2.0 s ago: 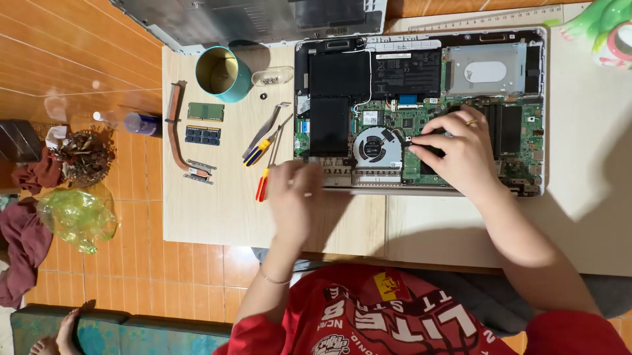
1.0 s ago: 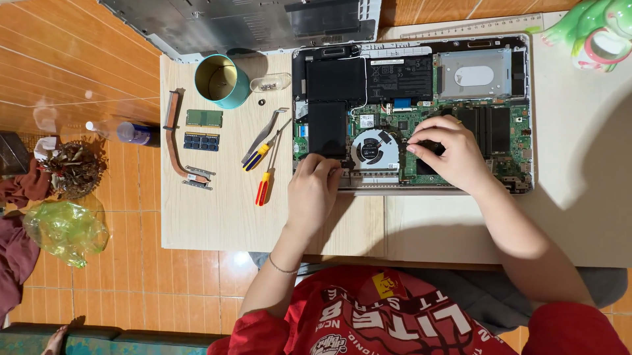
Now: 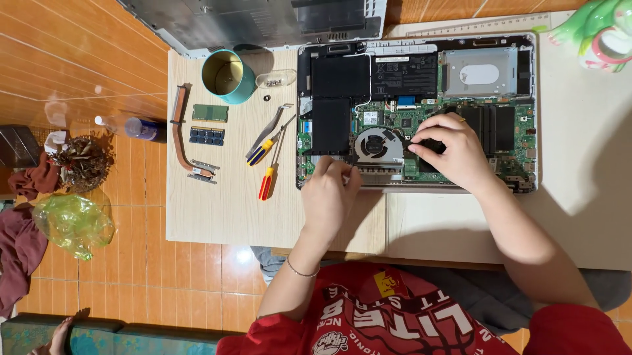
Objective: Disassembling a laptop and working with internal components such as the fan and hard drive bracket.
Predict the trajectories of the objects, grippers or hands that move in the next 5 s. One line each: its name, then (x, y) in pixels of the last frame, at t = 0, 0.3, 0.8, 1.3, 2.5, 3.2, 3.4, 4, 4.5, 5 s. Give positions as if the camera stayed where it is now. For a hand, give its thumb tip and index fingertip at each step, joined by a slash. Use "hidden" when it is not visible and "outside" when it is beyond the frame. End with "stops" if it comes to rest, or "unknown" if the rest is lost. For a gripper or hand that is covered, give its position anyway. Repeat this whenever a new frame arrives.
silver cooling fan: (378, 147) (379, 148) (383, 136) stops
yellow and blue screwdriver: (269, 143) (269, 143) (269, 143) (269, 143) (269, 143) (269, 143) (269, 143) (263, 171) (355, 172) (364, 156)
left hand: (353, 169)/(348, 175) (350, 167)/(346, 170) (361, 122)/(358, 109) (357, 109)/(359, 102) (249, 127)/(242, 115) (273, 178)/(266, 170) (275, 176)/(272, 164) (266, 173)/(269, 162) (356, 175)/(353, 160) (354, 178)/(357, 158)
right hand: (412, 149)/(416, 141) (415, 148)/(418, 141) (414, 145)/(415, 137) (418, 135)/(422, 134) (402, 136)/(400, 126) (400, 134)/(397, 118) (399, 133)/(396, 118) (402, 132)/(398, 117) (399, 137)/(396, 118) (398, 138)/(396, 118)

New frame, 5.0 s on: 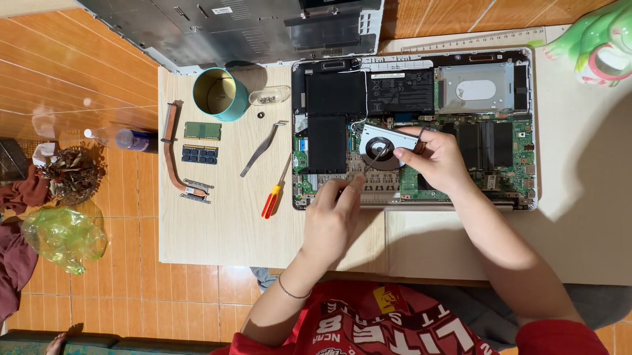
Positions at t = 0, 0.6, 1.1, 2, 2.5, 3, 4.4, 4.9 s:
left hand: (356, 195)/(359, 176) (375, 208)/(371, 177) (378, 205)/(359, 171) (349, 186)/(350, 174) (348, 184)/(347, 175) (353, 195)/(354, 181) (356, 193)/(358, 178) (354, 190)/(355, 174)

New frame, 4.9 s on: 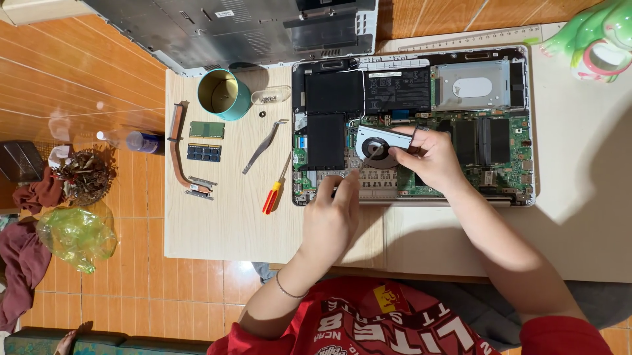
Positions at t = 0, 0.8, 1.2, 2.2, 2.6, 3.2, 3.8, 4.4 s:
open laptop with exposed motherboard: (413, 128) (413, 128) (413, 128) (431, 143) (439, 151) (443, 190) (447, 189) (459, 221)
silver cooling fan: (379, 147) (371, 163) (371, 163) (424, 110) stops
yellow and blue screwdriver: (359, 169) (248, 182) (254, 178) stops
left hand: (353, 188)/(354, 172) (251, 183)/(244, 176) (256, 183)/(250, 175) (366, 268)/(339, 217) (324, 140)/(324, 117) (323, 196)/(318, 173) (296, 216)/(298, 189) (355, 268)/(353, 244)
right hand: (393, 152)/(389, 133) (395, 180)/(371, 179) (421, 184)/(375, 177) (548, 171)/(561, 160) (508, 258)/(517, 231) (483, 271)/(492, 232) (506, 282)/(524, 247) (533, 263)/(543, 242)

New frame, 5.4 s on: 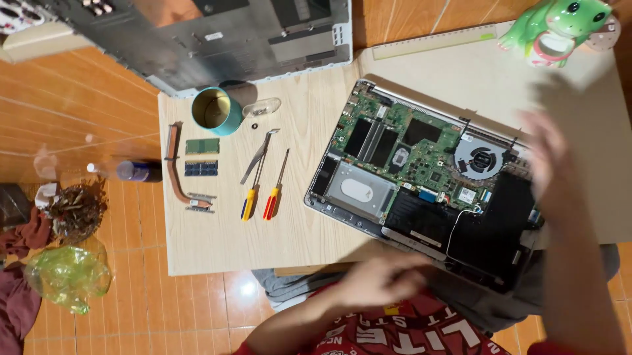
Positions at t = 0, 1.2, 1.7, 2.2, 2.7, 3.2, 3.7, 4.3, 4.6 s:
open laptop with exposed motherboard: (431, 179) (380, 147) (379, 153) stops
left hand: (409, 279)/(421, 269) (322, 223)/(291, 202) (321, 224)/(293, 202) (317, 221)/(294, 204) (318, 221)/(296, 204) (319, 220)/(296, 203) (271, 217)/(260, 201) (245, 207)/(239, 194) (265, 212)/(254, 195)
right hand: (530, 150)/(529, 119) (490, 142)/(492, 119) (484, 146)/(485, 136) (482, 143)/(483, 135) (486, 142)/(487, 138) (429, 161)/(423, 149) (429, 151)/(429, 143) stops

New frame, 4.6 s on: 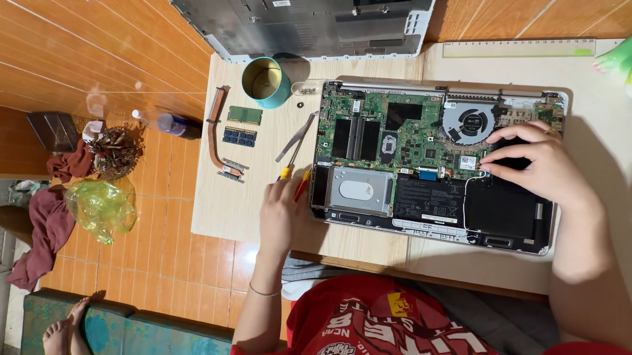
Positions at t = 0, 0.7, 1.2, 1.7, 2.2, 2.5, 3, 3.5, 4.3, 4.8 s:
red and yellow screwdriver: (306, 177) (374, 191) hidden hidden hidden hidden hidden hidden hidden hidden
left hand: (300, 192)/(294, 173) (373, 199)/(372, 184) (454, 160)/(452, 156) (464, 171)/(465, 165) (518, 182)/(524, 175) (509, 172)/(505, 170) (501, 172)/(518, 155) (517, 168)/(517, 156) (511, 168)/(504, 166) (509, 163)/(510, 154)
right hand: (488, 172)/(486, 161) (486, 176)/(484, 169) (483, 176)/(483, 171) (485, 175)/(484, 167) (490, 167)/(497, 148) (484, 166)/(487, 150) (491, 161)/(495, 146) (493, 161)/(493, 141) (491, 161)/(491, 145) (487, 162)/(490, 153)

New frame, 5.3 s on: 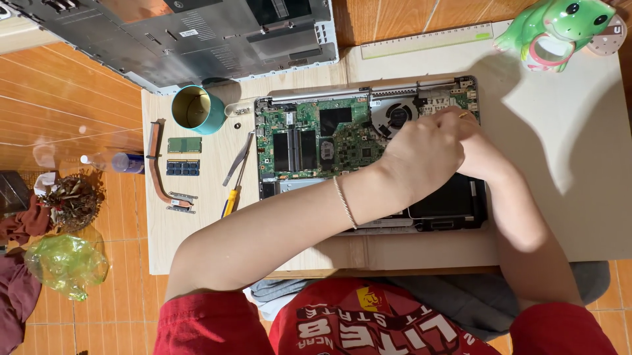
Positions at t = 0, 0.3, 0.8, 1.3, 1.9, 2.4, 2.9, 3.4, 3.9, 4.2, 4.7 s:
red and yellow screwdriver: hidden hidden hidden (348, 150) (198, 199) (207, 190) stops
curved metal tweezers: (238, 160) (238, 160) (238, 160) (238, 160) (238, 160) (238, 160) (292, 155) (364, 150) (386, 143) (383, 142) (392, 151)
left hand: (441, 153)/(445, 137) (436, 153)/(439, 138) (426, 141)/(426, 139) (348, 144)/(341, 142) (208, 199)/(202, 199) (232, 179)/(229, 174) (244, 137)/(238, 141) (357, 155)/(356, 148) (372, 154)/(404, 133) (399, 150)/(405, 141) (402, 160)/(398, 149)
right hand: (429, 146)/(429, 129) (429, 144)/(430, 125) (425, 152)/(424, 140) (421, 156)/(416, 151) (418, 148)/(417, 143) (418, 148)/(416, 142) (420, 150)/(417, 144) (410, 165)/(409, 135) (427, 147)/(430, 136) (416, 156)/(418, 136) (431, 155)/(414, 152)

